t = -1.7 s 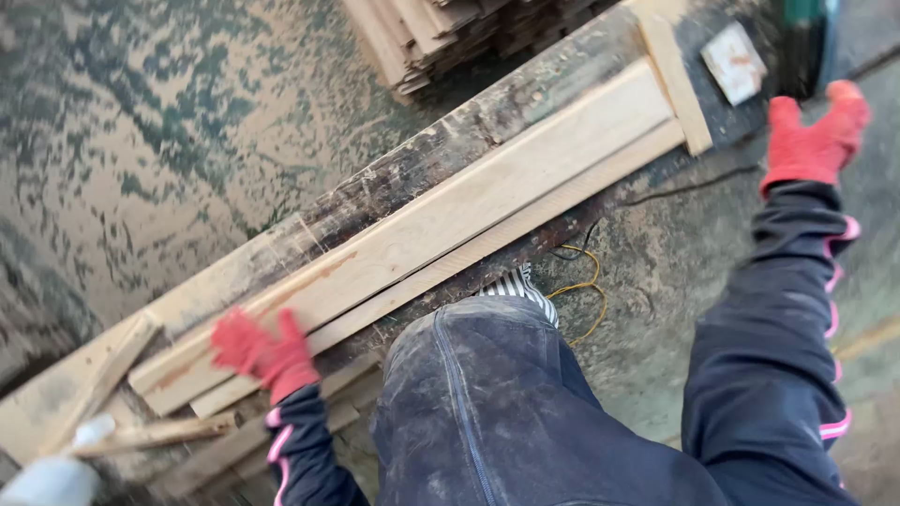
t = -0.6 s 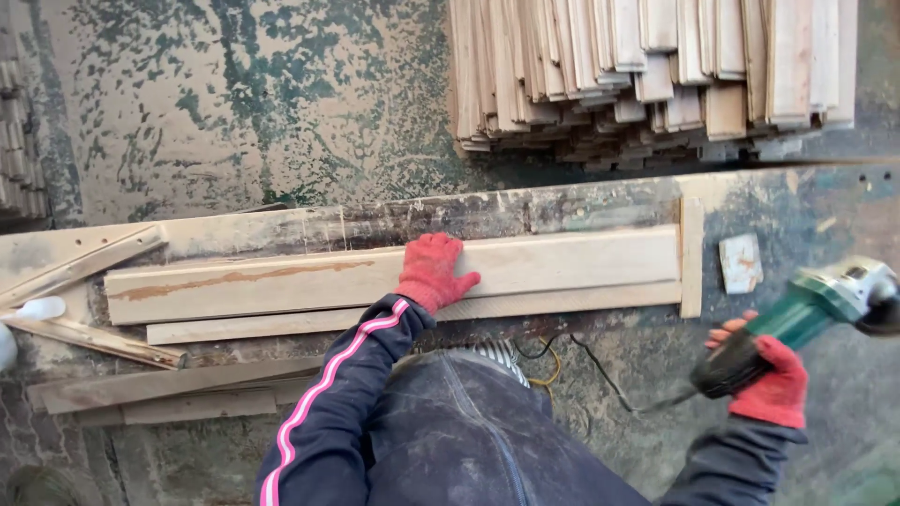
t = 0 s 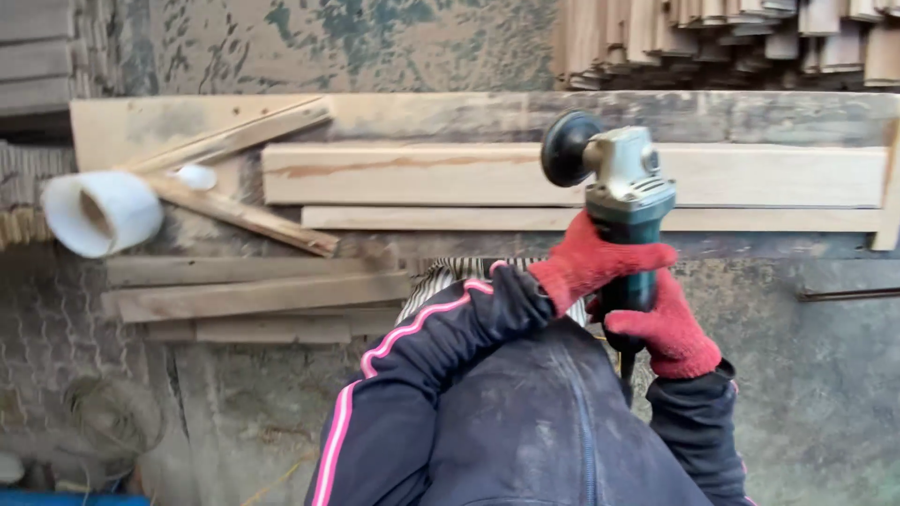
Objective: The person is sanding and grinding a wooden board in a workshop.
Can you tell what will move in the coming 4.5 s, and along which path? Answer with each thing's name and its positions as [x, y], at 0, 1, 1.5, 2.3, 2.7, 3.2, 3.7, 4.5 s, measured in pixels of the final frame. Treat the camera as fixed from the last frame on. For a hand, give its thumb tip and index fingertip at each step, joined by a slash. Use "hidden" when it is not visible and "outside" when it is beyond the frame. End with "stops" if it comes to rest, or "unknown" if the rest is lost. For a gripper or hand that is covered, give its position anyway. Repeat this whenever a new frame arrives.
green angle grinder with sanding disc: [627, 208] [628, 266] [545, 223] [510, 200] [439, 193] [436, 197] [586, 208] [295, 201]
left hand: [668, 253]/[654, 220] [666, 321]/[663, 277] [588, 256]/[565, 229] [552, 243]/[534, 213] [487, 224]/[470, 202] [491, 220]/[471, 207] [627, 250]/[603, 220] [352, 206]/[346, 200]
right hand: [600, 334]/[619, 270] [603, 364]/[633, 285] [535, 313]/[570, 290] [505, 288]/[533, 266] [445, 287]/[472, 254] [454, 286]/[485, 247] [561, 293]/[591, 284] [328, 291]/[360, 247]

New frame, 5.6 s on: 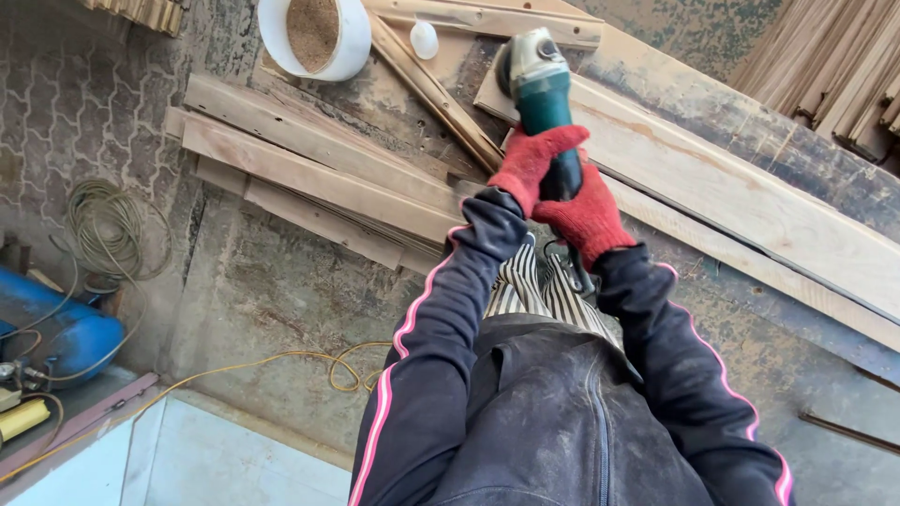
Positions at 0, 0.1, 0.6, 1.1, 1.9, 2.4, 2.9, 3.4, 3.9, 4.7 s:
green angle grinder with sanding disc: [541, 100] [572, 111] [533, 109] [770, 235] [649, 169] [607, 146] [805, 255] [639, 151] [547, 112] [558, 107]
left hand: [591, 132]/[561, 121] [617, 153]/[589, 138] [581, 144]/[551, 133] [798, 290]/[760, 254] [688, 214]/[655, 194] [652, 183]/[620, 169] [841, 309]/[791, 271] [678, 189]/[643, 172] [597, 145]/[569, 135] [606, 142]/[577, 130]
right hand: [520, 214]/[558, 183] [538, 228]/[576, 202] [525, 220]/[557, 187] [694, 316]/[728, 309] [608, 279]/[640, 249] [587, 256]/[621, 222] [728, 333]/[756, 330] [605, 265]/[635, 243] [530, 232]/[562, 203] [535, 229]/[570, 195]

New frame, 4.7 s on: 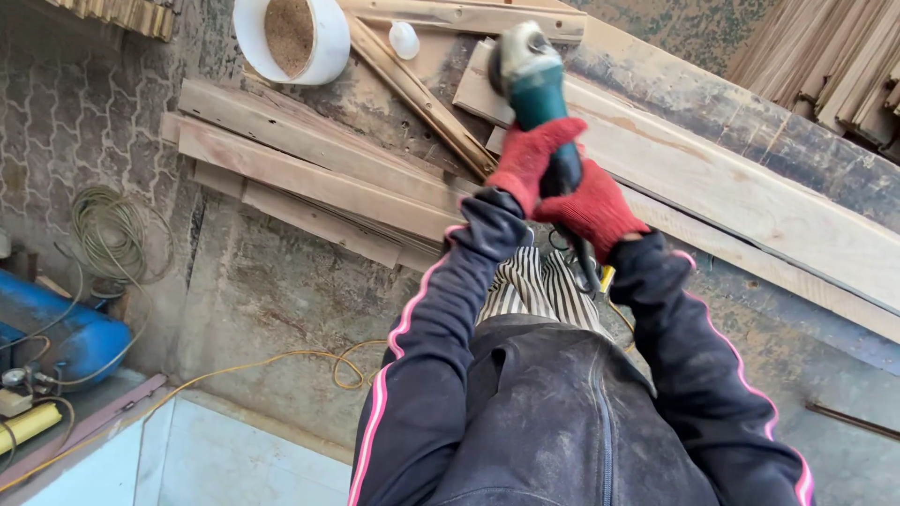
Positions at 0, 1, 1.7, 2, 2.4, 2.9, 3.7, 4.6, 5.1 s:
green angle grinder with sanding disc: [536, 93] [628, 138] [594, 132] [768, 248] [755, 252] [623, 177] [499, 113] [738, 239] [571, 151]
left hand: [584, 127]/[558, 117] [665, 179]/[634, 161] [634, 170]/[606, 156] [799, 301]/[756, 262] [790, 308]/[746, 265] [657, 220]/[626, 195] [542, 142]/[521, 132] [768, 293]/[729, 257] [612, 186]/[581, 168]
right hand: [514, 217]/[550, 182] [584, 249]/[613, 229] [561, 248]/[595, 221] [690, 329]/[717, 325] [684, 336]/[710, 331] [578, 282]/[607, 263] [485, 232]/[516, 197] [665, 326]/[692, 322] [537, 260]/[570, 234]

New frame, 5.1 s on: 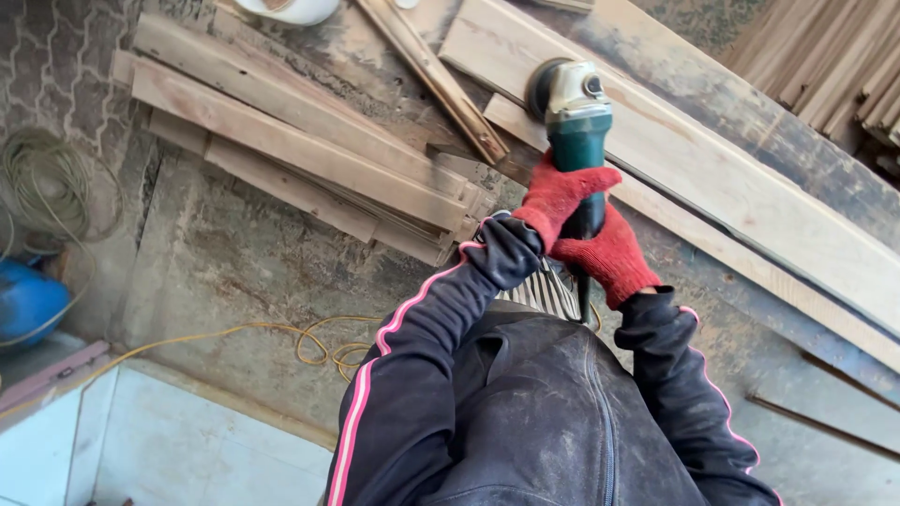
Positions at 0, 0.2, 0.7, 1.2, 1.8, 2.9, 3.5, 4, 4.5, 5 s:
green angle grinder with sanding disc: [578, 138] [518, 105] [527, 125] [488, 102] [728, 238] [491, 63] [743, 220] [596, 98] [460, 36] [688, 176]
left hand: [616, 176]/[584, 156] [565, 138]/[539, 126] [572, 154]/[548, 142] [540, 129]/[508, 120] [753, 290]/[714, 255] [545, 95]/[515, 87] [763, 270]/[725, 235] [632, 142]/[602, 127] [516, 68]/[486, 63] [722, 226]/[685, 199]
right hand: [538, 247]/[570, 223] [491, 225]/[522, 192] [504, 247]/[537, 217] [486, 222]/[522, 186] [653, 323]/[681, 319] [490, 196]/[507, 169] [660, 302]/[676, 295] [562, 217]/[580, 202] [462, 174]/[483, 143] [631, 275]/[649, 267]

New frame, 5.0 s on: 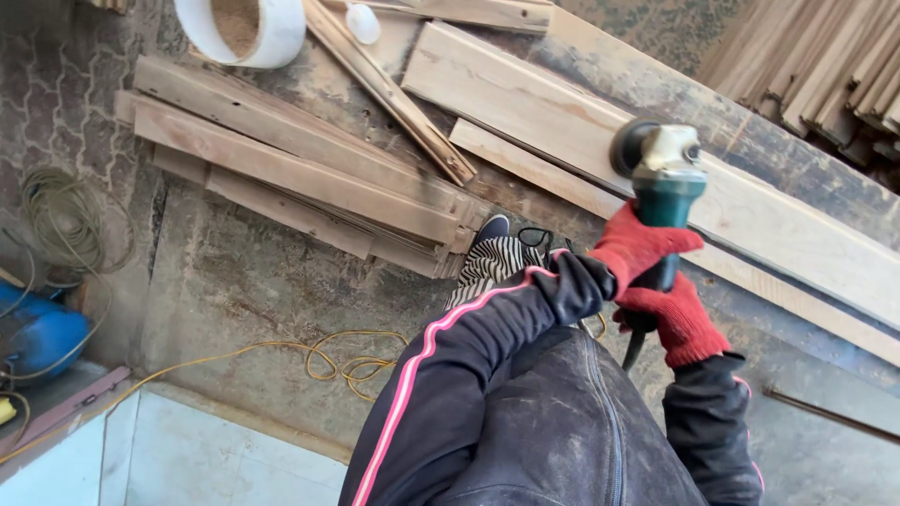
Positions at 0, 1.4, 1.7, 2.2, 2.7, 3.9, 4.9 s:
green angle grinder with sanding disc: [664, 197] [462, 79] [438, 107] [436, 85] [436, 75] [580, 159] [535, 132]
left hand: [697, 245]/[664, 217] [505, 109]/[491, 97] [494, 120]/[472, 123] [495, 102]/[473, 106] [493, 95]/[468, 96] [620, 196]/[590, 177] [581, 165]/[551, 152]
right hand: [613, 295]/[631, 285] [482, 191]/[487, 177] [465, 218]/[478, 194] [457, 198]/[471, 175] [459, 191]/[472, 169] [563, 269]/[578, 255] [526, 243]/[543, 224]

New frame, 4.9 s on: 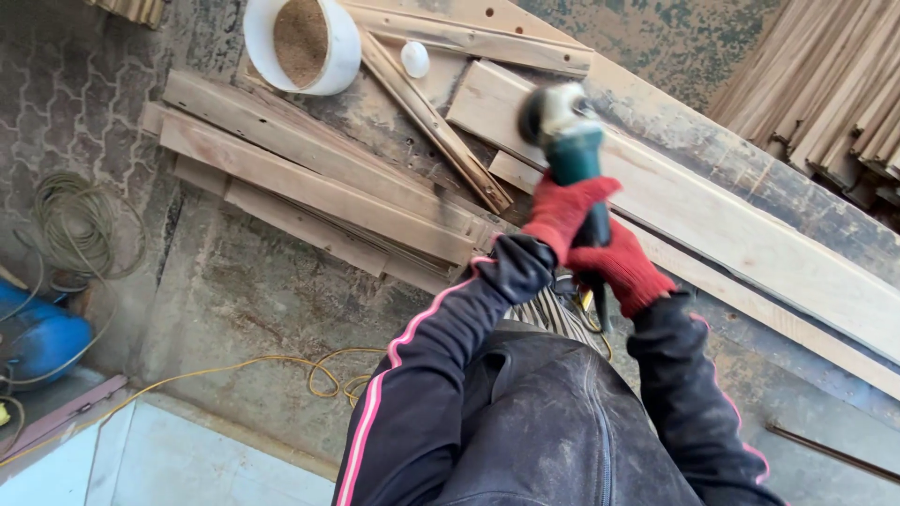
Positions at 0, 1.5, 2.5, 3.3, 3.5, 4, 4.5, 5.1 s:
green angle grinder with sanding disc: [572, 152] [743, 258] [625, 188] [748, 271] [722, 258] [788, 300] [762, 290] [725, 269]
left hand: [620, 186]/[585, 171] [777, 310]/[735, 274] [671, 223]/[633, 204] [776, 327]/[740, 287] [747, 304]/[709, 274] [805, 356]/[768, 314] [781, 340]/[747, 307] [750, 321]/[716, 286]
right hand: [562, 261]/[578, 242] [675, 342]/[688, 340] [612, 292]/[625, 272] [683, 350]/[700, 338] [673, 341]/[692, 327] [712, 362]/[724, 357] [701, 368]/[713, 359] [673, 353]/[687, 340]

